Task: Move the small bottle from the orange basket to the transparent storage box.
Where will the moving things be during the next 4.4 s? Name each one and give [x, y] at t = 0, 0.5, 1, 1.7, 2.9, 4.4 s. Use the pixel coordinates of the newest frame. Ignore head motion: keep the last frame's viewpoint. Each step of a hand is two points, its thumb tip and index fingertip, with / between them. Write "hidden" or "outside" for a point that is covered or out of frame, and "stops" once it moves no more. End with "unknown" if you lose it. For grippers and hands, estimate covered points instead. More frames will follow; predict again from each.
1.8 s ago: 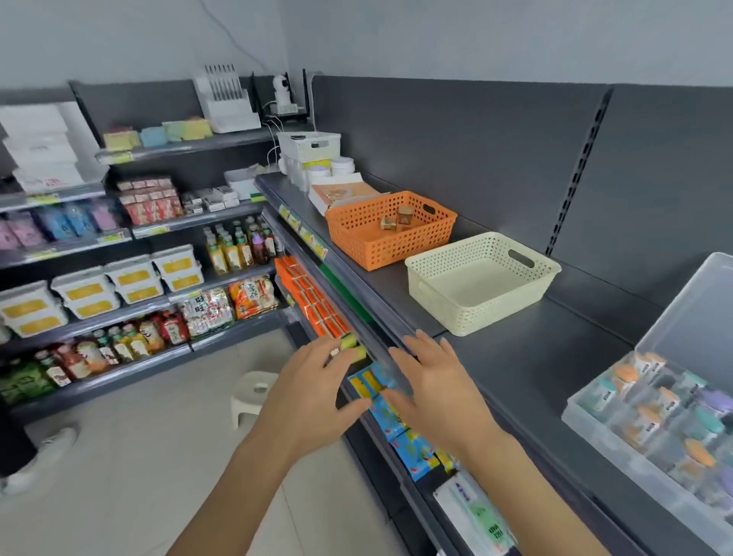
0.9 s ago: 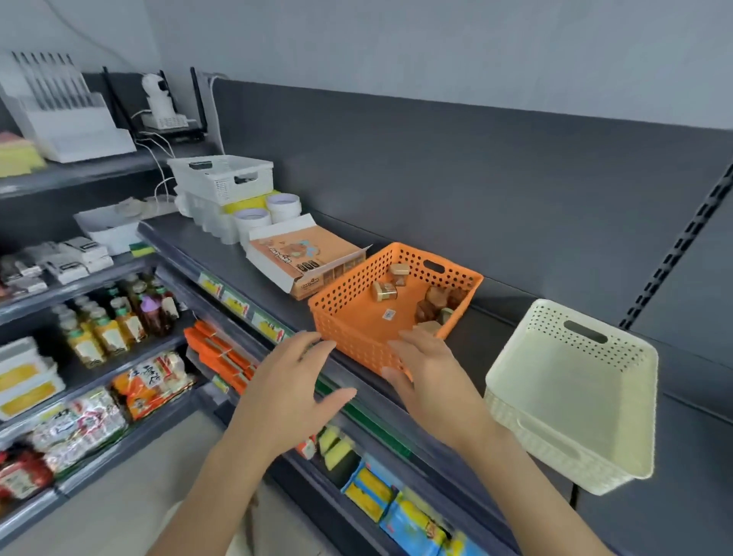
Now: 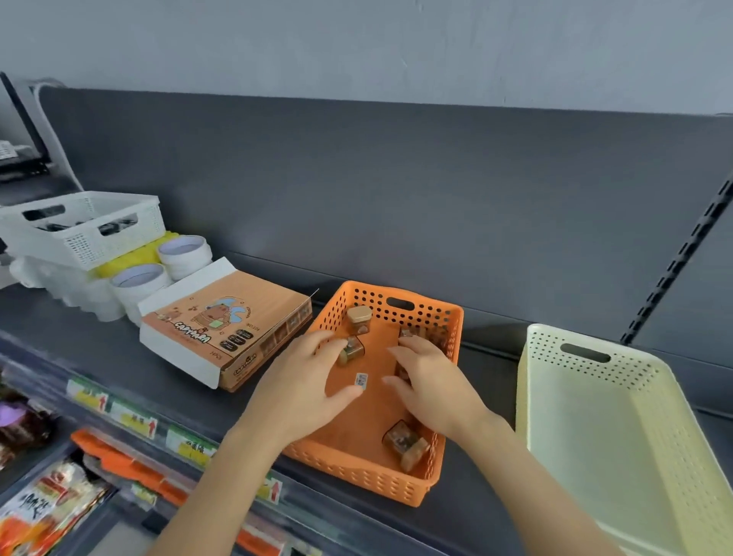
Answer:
small brown-lidded bottle: hidden hidden [402, 372] [405, 350] [457, 332] [599, 478]
small brown-lidded bottle: [352, 350] hidden hidden [366, 358] [408, 369] [488, 405]
left hand: [365, 378]/[352, 326] [363, 362]/[371, 328] [346, 355]/[361, 337] [358, 367]/[367, 349] [411, 389]/[426, 365] [511, 428]/[536, 389]
right hand: [385, 373]/[388, 349] [392, 357]/[398, 334] [404, 381]/[406, 355] [395, 354]/[401, 331] [459, 324]/[459, 324] [581, 470]/[617, 453]

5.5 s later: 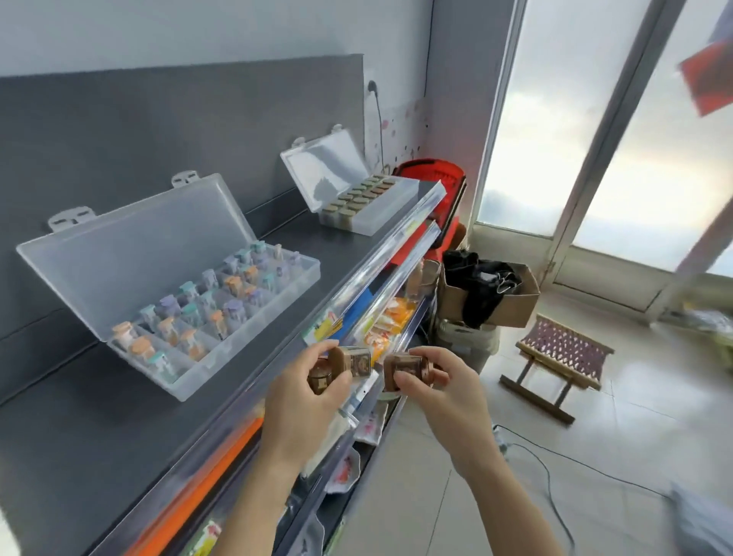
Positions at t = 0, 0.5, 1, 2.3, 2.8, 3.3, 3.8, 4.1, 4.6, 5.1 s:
small brown-lidded bottle: [405, 370] [455, 235] [462, 178] [427, 127] [426, 130] stops
small brown-lidded bottle: [325, 374] [405, 241] [428, 190] [399, 147] [406, 153] [407, 152] [411, 152] [414, 158] [416, 164] [414, 153]
small green-lidded bottle: [357, 362] [421, 252] [433, 206] [390, 172] [386, 172] stops
left hand: [348, 372]/[346, 343] [418, 248]/[418, 229] [436, 200]/[435, 183] [397, 159]/[390, 149] [402, 166]/[397, 166] [405, 166]/[393, 162] [411, 168]/[397, 160] [416, 174]/[404, 163] [422, 177]/[408, 170] [420, 168]/[404, 155]
right hand: [396, 379]/[403, 355] [446, 258]/[453, 245] [450, 203]/[453, 192] [414, 151]/[413, 145] [410, 155]/[409, 149] [413, 153]/[411, 148] [412, 154]/[410, 149] [412, 154]/[411, 148] [415, 154]/[413, 151] [419, 153]/[415, 152]

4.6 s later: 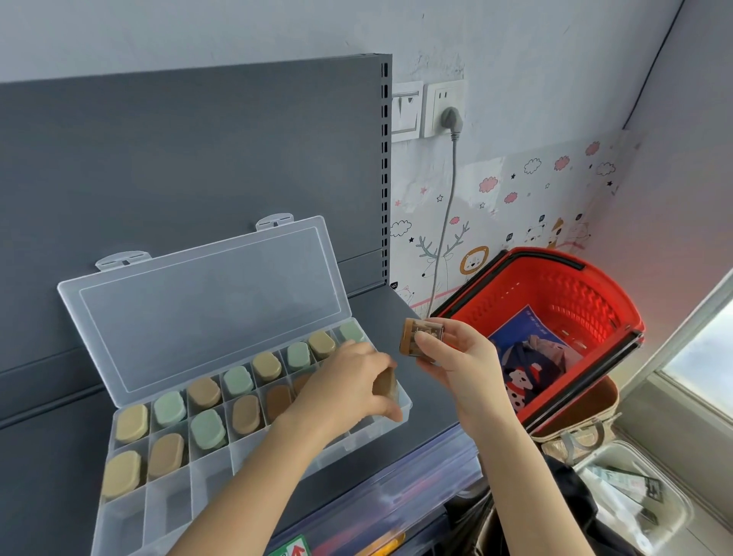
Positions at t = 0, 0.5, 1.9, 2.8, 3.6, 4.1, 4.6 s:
small brown-lidded bottle: [421, 338] [419, 348] [352, 398] [346, 420] [333, 445] [324, 463] hidden
small brown-lidded bottle: [385, 383] [366, 369] [315, 429] [315, 431] [300, 456] [290, 474] hidden
left hand: [408, 408]/[398, 357] [401, 392]/[386, 328] [345, 435]/[336, 389] [337, 434]/[326, 381] [248, 464]/[219, 417] outside unknown
right hand: [418, 336]/[421, 322] [420, 345]/[417, 331] [354, 402]/[347, 360] [349, 425]/[338, 392] [273, 447]/[269, 402] outside unknown

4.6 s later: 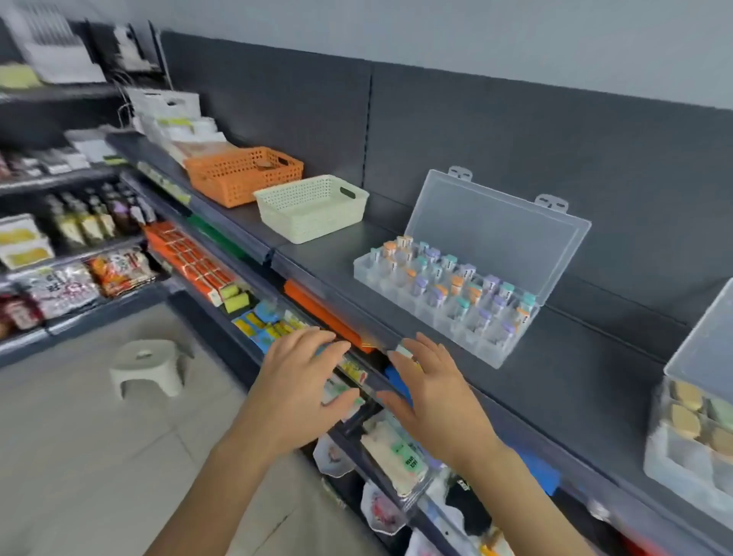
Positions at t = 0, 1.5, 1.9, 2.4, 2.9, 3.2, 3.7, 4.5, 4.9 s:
small green-lidded bottle: hidden hidden [264, 178] [264, 178] [264, 178] [264, 178] [264, 178] [255, 154] [250, 142]
small brown-lidded bottle: hidden [282, 176] [282, 176] [282, 176] [282, 176] [283, 176] [277, 172] [241, 143] [243, 140]
small brown-lidded bottle: hidden [274, 174] [274, 174] [274, 174] [274, 174] hidden hidden [244, 150] [237, 153]
left hand: [354, 387]/[344, 348] [138, 181]/[148, 172] [180, 169]/[185, 146] [227, 156]/[238, 139] [267, 167]/[283, 157] [280, 178]/[296, 169] [276, 176]/[282, 167] [241, 148]/[249, 138] [242, 138]/[248, 138]
right hand: [383, 389]/[394, 356] [176, 188]/[183, 175] [206, 170]/[213, 157] [241, 158]/[250, 150] [261, 152]/[272, 147] [262, 153]/[275, 147] [261, 153]/[274, 146] [263, 181]/[269, 182] [251, 147]/[262, 136]

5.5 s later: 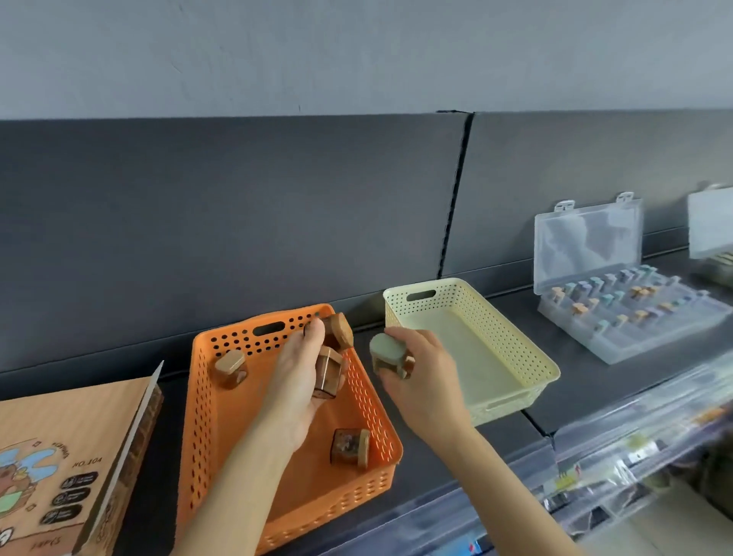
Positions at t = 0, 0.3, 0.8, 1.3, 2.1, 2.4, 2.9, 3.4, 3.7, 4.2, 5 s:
small green-lidded bottle: [391, 355] [489, 371] outside outside outside outside outside outside outside outside outside
small brown-lidded bottle: [336, 332] [442, 345] [726, 389] outside outside outside outside outside outside outside outside
small brown-lidded bottle: [328, 373] [429, 384] [695, 425] outside outside outside outside outside outside outside outside
left hand: [319, 319]/[333, 324] [437, 337]/[443, 341] [702, 378]/[699, 389] outside outside outside outside outside outside outside outside
right hand: [379, 364]/[382, 325] [474, 379]/[482, 341] outside outside outside outside outside outside outside outside outside

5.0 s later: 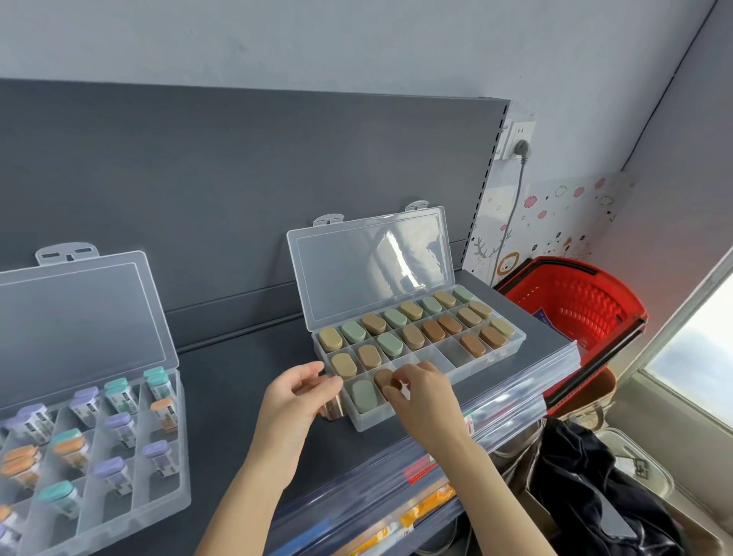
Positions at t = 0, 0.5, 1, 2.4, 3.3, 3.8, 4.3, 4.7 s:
small brown-lidded bottle: [331, 404] [402, 353] [423, 359] [421, 372] hidden hidden hidden hidden
left hand: [339, 381]/[328, 362] [417, 334]/[407, 325] [435, 361]/[430, 333] [334, 428]/[319, 376] unknown
right hand: [384, 377]/[386, 368] [436, 351]/[435, 335] [458, 360]/[454, 345] [343, 438]/[342, 389] unknown

